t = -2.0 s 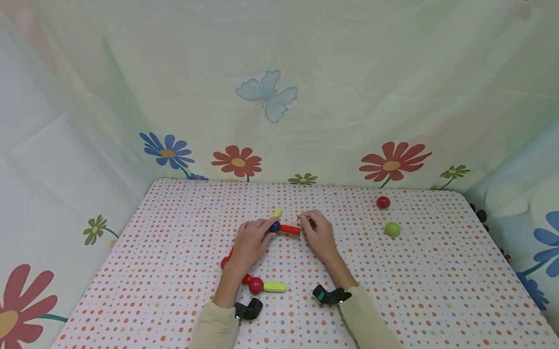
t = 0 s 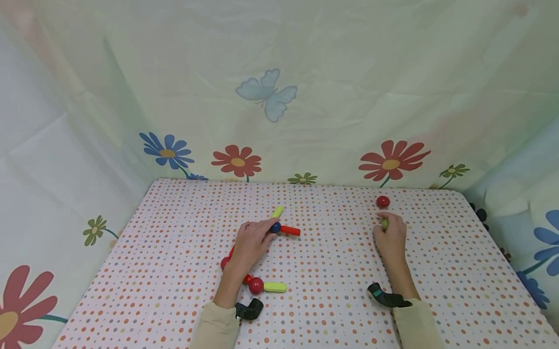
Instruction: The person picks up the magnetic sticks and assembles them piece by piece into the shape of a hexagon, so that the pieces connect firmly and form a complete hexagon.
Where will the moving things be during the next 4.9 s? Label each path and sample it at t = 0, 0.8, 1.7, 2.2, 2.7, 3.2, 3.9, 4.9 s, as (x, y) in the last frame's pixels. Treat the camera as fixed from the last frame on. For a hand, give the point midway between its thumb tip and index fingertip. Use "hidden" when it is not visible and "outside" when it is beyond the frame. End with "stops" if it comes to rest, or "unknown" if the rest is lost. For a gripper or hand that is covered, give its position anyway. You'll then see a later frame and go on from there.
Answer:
green magnetic ball: (385, 224) (362, 220) (311, 233) (310, 234) stops
right hand: (393, 221) (367, 217) (317, 233) (316, 233) stops

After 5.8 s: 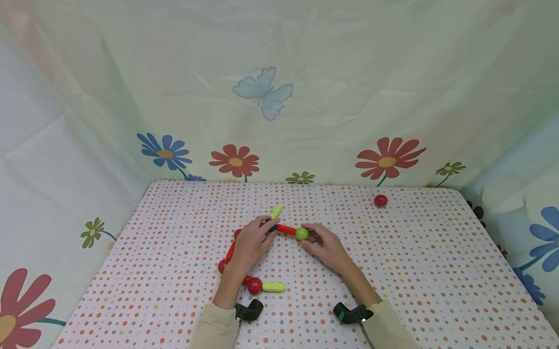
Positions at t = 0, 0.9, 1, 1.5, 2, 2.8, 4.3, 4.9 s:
green magnetic ball: (301, 235) (300, 236) (300, 236) (299, 236) (297, 236) (291, 225) stops
yellow-green magnetic stick: (276, 211) (276, 211) (276, 211) (276, 211) (276, 211) (276, 211) (291, 214) (306, 229)
chain of red magnetic sticks with red and blue balls: (272, 228) (269, 226) (269, 226) (267, 229) (265, 229) (261, 227) stops
right hand: (313, 234) (312, 236) (312, 236) (311, 236) (309, 237) (301, 221) (301, 213) (317, 228)

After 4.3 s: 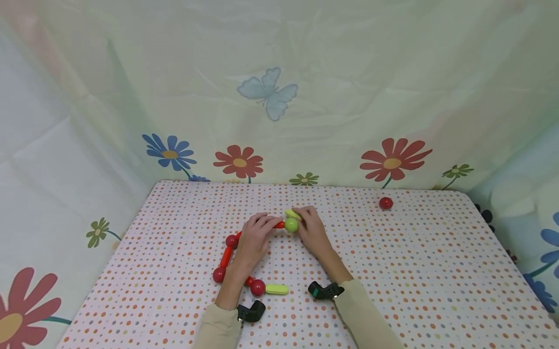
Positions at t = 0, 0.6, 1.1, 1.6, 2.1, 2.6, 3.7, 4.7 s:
yellow-green magnetic stick: (294, 215) (310, 231) (310, 232) (310, 232) stops
left hand: (291, 224) (291, 225) (291, 226) (292, 226) (292, 226) (293, 226) (313, 231) (312, 233)
right hand: (305, 215) (321, 230) (321, 231) (321, 231) (320, 232) (320, 232) (340, 219) (390, 209)

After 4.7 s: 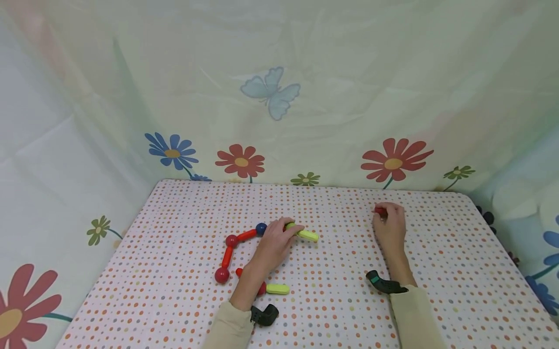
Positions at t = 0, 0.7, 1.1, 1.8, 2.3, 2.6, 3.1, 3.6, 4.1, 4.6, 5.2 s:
red magnetic ball: (381, 211) (334, 231) (330, 239) (325, 243) (323, 246) (320, 252) stops
left hand: (313, 233) (313, 233) (313, 233) (313, 234) (312, 232) (311, 232) (309, 233) (292, 230) (257, 260) (247, 282) (252, 280)
right hand: (391, 210) (346, 227) (340, 237) (334, 242) (329, 247) (325, 251) stops

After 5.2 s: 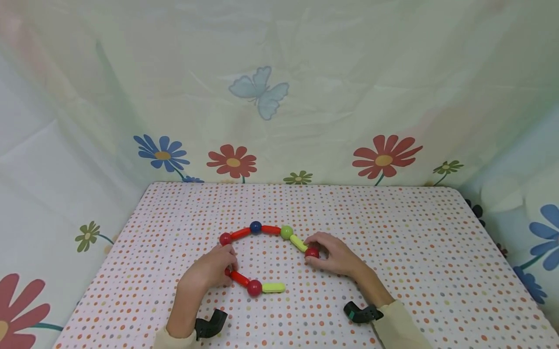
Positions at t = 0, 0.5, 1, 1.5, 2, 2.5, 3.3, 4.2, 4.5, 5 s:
red ball joining a red stick and a yellow-green stick: (254, 288) (255, 289) (260, 285) (261, 285) (269, 279) (271, 278) (275, 272) stops
left hand: (246, 281) (244, 282) (256, 284) (274, 284) (291, 280) (293, 280) (297, 268) (297, 266) (298, 266) (268, 240)

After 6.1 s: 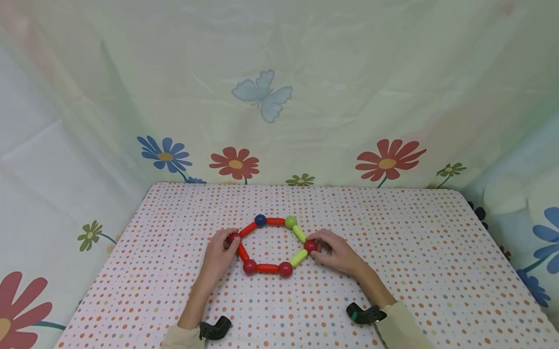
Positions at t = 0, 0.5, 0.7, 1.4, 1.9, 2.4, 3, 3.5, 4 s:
left hand: (252, 234) (255, 236) (254, 238) (256, 240) (259, 242) (259, 243) stops

